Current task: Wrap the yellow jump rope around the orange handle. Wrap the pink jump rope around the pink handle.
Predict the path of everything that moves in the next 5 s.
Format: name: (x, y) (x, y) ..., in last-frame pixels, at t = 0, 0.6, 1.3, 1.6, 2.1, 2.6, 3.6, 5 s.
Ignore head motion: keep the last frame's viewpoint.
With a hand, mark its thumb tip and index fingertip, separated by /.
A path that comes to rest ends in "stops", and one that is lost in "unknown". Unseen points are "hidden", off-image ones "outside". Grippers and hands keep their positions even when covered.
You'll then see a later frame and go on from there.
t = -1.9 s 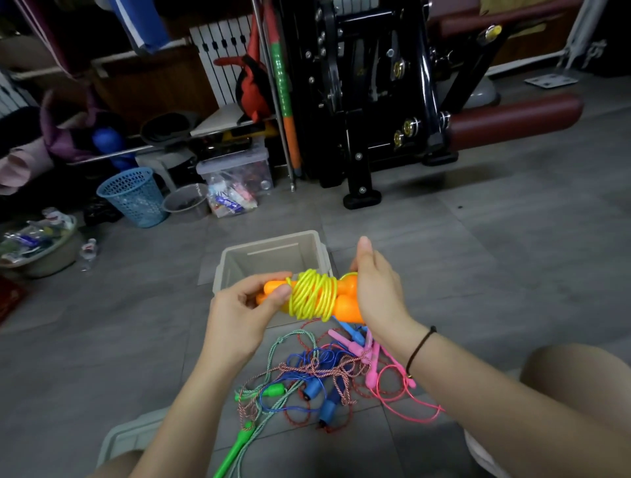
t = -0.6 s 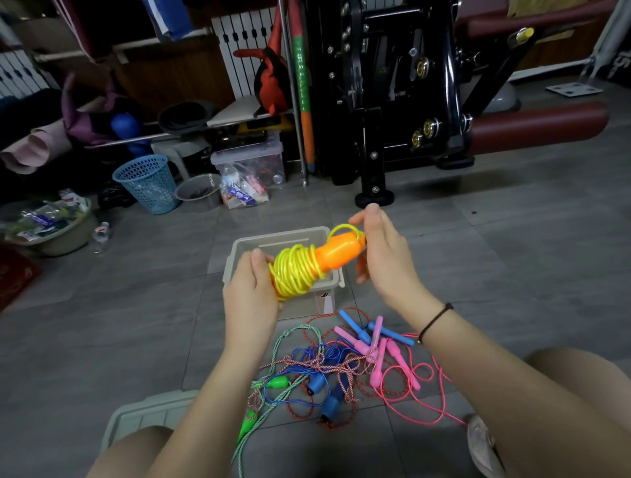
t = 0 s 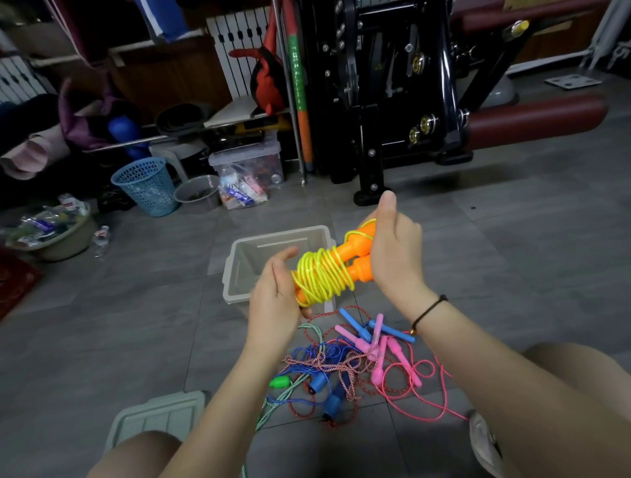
yellow jump rope with orange handles: (328, 273) (347, 295) (285, 268) (317, 297) (397, 300) (420, 298) (421, 292) (421, 292)
red-and-white striped jump rope with pink handles: (357, 349) (357, 349) (357, 349) (357, 349) (357, 349) (357, 349) (367, 346) (371, 303)
left hand: (278, 257)/(301, 253) (335, 282)/(346, 276) (288, 269)/(284, 268) (319, 303)/(318, 299) (397, 309)/(398, 309) (421, 301)/(415, 310) (397, 347)/(398, 339) (379, 289)/(379, 293)
right hand: (388, 188)/(379, 237) (354, 207)/(375, 239) (346, 305)/(336, 288) (356, 307)/(345, 292) (421, 295)/(416, 282) (482, 259)/(482, 242) (462, 250)/(467, 236) (412, 244)/(411, 238)

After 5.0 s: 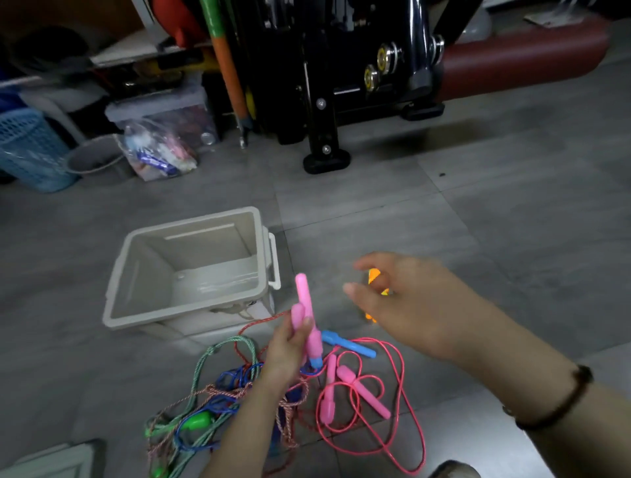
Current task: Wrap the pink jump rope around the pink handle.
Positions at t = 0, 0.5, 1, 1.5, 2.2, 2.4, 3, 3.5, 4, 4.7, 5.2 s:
red-and-white striped jump rope with pink handles: (307, 325) (176, 357) (151, 366) (203, 370) (95, 389) (56, 374) outside outside (133, 302) (150, 358) outside
left hand: (313, 314)/(314, 318) (116, 451)/(184, 423) (98, 439)/outside outside/(154, 363) unknown
right hand: (343, 279)/(347, 258) (127, 312)/(166, 227) (111, 338)/(116, 306) (136, 347)/(186, 275) (145, 287)/(110, 293) (39, 409)/outside (90, 381)/(80, 443) (270, 302)/(269, 309) (136, 380)/(116, 402) (126, 422)/(110, 423) (202, 364)/(227, 407)

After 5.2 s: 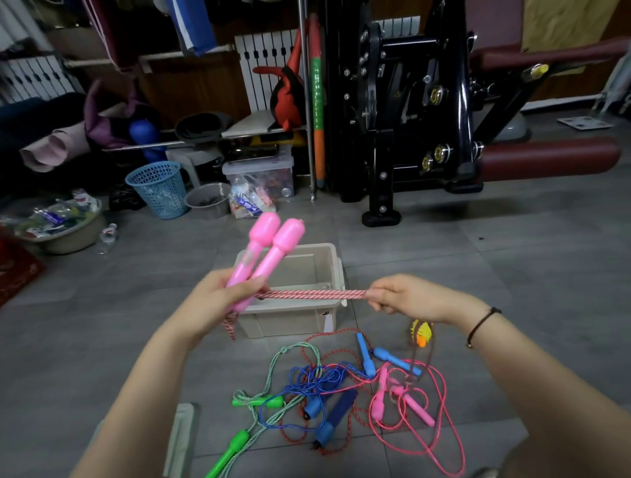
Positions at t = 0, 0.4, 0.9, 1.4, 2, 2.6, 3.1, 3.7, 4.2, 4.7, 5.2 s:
red-and-white striped jump rope with pink handles: (261, 261) (195, 273) (159, 247) (311, 283) (321, 279) (328, 309) (373, 377) (314, 287) (340, 303) (337, 288) (292, 256)
left hand: (271, 281)/(269, 291) (196, 290)/(201, 296) (172, 260)/(180, 262) (310, 310)/(317, 309) (322, 298)/(337, 301) (326, 330)/(319, 337) (359, 392)/(343, 402) (311, 305)/(305, 331) (330, 306)/(332, 326) (306, 276)/(308, 300) (255, 248)/(261, 268)
right hand: (363, 292)/(377, 310) (403, 283)/(414, 302) (407, 249)/(433, 281) (357, 284)/(342, 231) (325, 281)/(312, 286) (331, 311)/(351, 317) (344, 344)/(359, 343) (357, 268)/(329, 311) (360, 260)/(351, 280) (374, 249)/(362, 266) (335, 300)/(324, 299)

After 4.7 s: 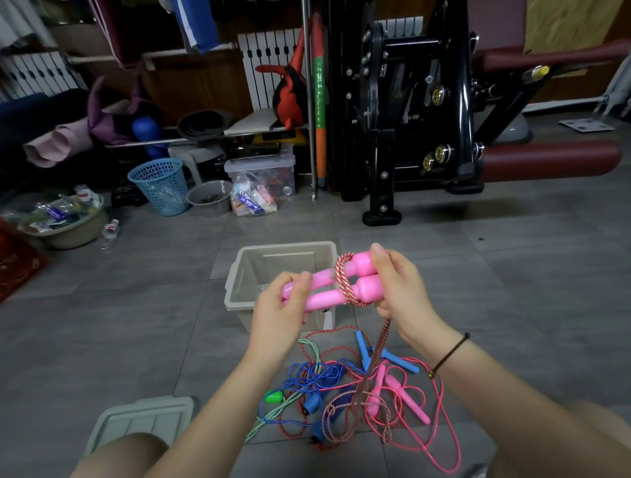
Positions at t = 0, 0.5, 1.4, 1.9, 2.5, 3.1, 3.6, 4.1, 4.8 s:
red-and-white striped jump rope with pink handles: (337, 283) (293, 251) (328, 329) (258, 252) (353, 357) (276, 259) (357, 346) (261, 253) (360, 355)
left hand: (307, 270)/(309, 294) (258, 243)/(263, 262) (312, 303)/(310, 308) (227, 250)/(233, 262) (329, 331)/(331, 320) (245, 250)/(252, 263) (346, 322)/(339, 314) (224, 252)/(243, 269) (326, 318)/(327, 328)
right hand: (374, 246)/(362, 262) (335, 295)/(324, 294) (377, 255)/(386, 272) (325, 320)/(323, 331) (361, 283)/(376, 304) (324, 314)/(320, 336) (368, 264)/(386, 289) (345, 286)/(349, 311) (356, 293)/(364, 310)

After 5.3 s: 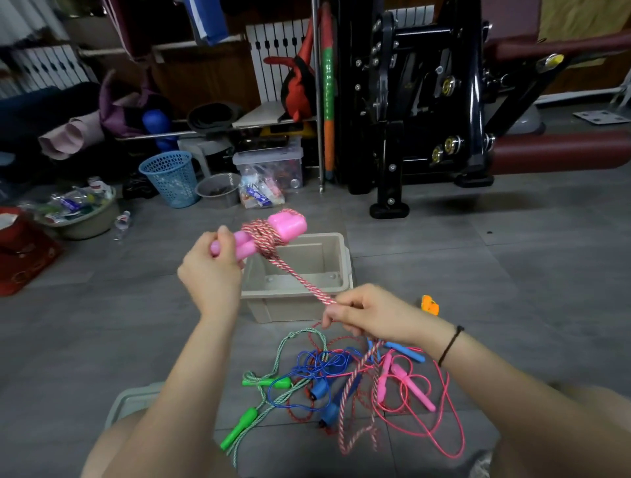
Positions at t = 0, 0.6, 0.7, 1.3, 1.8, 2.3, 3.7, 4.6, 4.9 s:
red-and-white striped jump rope with pink handles: (259, 237) (353, 330) (360, 332) (254, 236) (355, 356) (265, 249) (340, 327) (313, 314) (321, 321)
left hand: (222, 228)/(234, 246) (336, 295)/(329, 304) (338, 292)/(333, 316) (215, 228)/(228, 246) (337, 315)/(328, 328) (234, 256)/(246, 268) (307, 294)/(323, 302) (307, 271)/(314, 262) (322, 280)/(335, 270)
right hand: (322, 307)/(324, 327) (383, 263)/(392, 276) (384, 264)/(389, 276) (314, 289)/(316, 309) (352, 271)/(368, 296) (320, 286)/(320, 307) (354, 305)/(337, 293) (324, 301)/(319, 275) (344, 306)/(340, 272)

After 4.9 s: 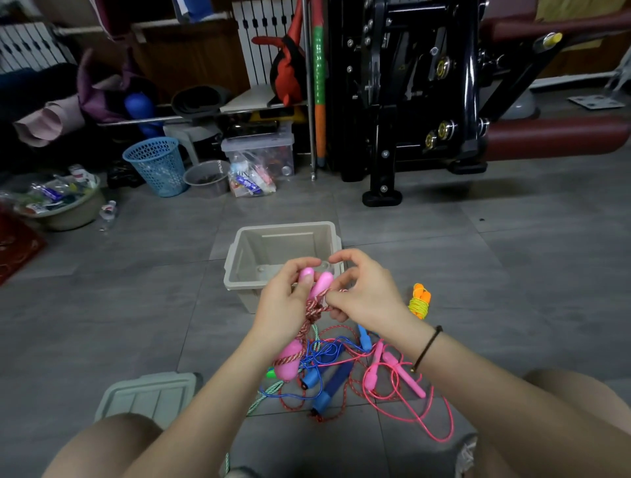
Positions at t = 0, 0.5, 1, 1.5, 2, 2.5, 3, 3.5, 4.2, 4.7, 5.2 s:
red-and-white striped jump rope with pink handles: (308, 315) (299, 321) (317, 320) (316, 316) (305, 290) (336, 293) (362, 267) (339, 287) (329, 285) (319, 286) (323, 283)
left hand: (309, 272)/(322, 262) (302, 275)/(315, 267) (329, 278)/(326, 262) (315, 269)/(317, 265) (285, 239)/(292, 241) (301, 260)/(305, 253) (325, 263)/(329, 265) (297, 267)/(307, 260) (286, 283)/(305, 280) (271, 276)/(294, 294) (271, 262)/(296, 283)
right hand: (332, 299)/(327, 264) (320, 291)/(314, 282) (329, 275)/(324, 266) (327, 269)/(321, 274) (312, 249)/(279, 297) (381, 234)/(344, 264) (436, 209)/(391, 228) (387, 231)/(366, 273) (376, 222)/(385, 271) (367, 231)/(376, 264) (385, 235)/(386, 263)

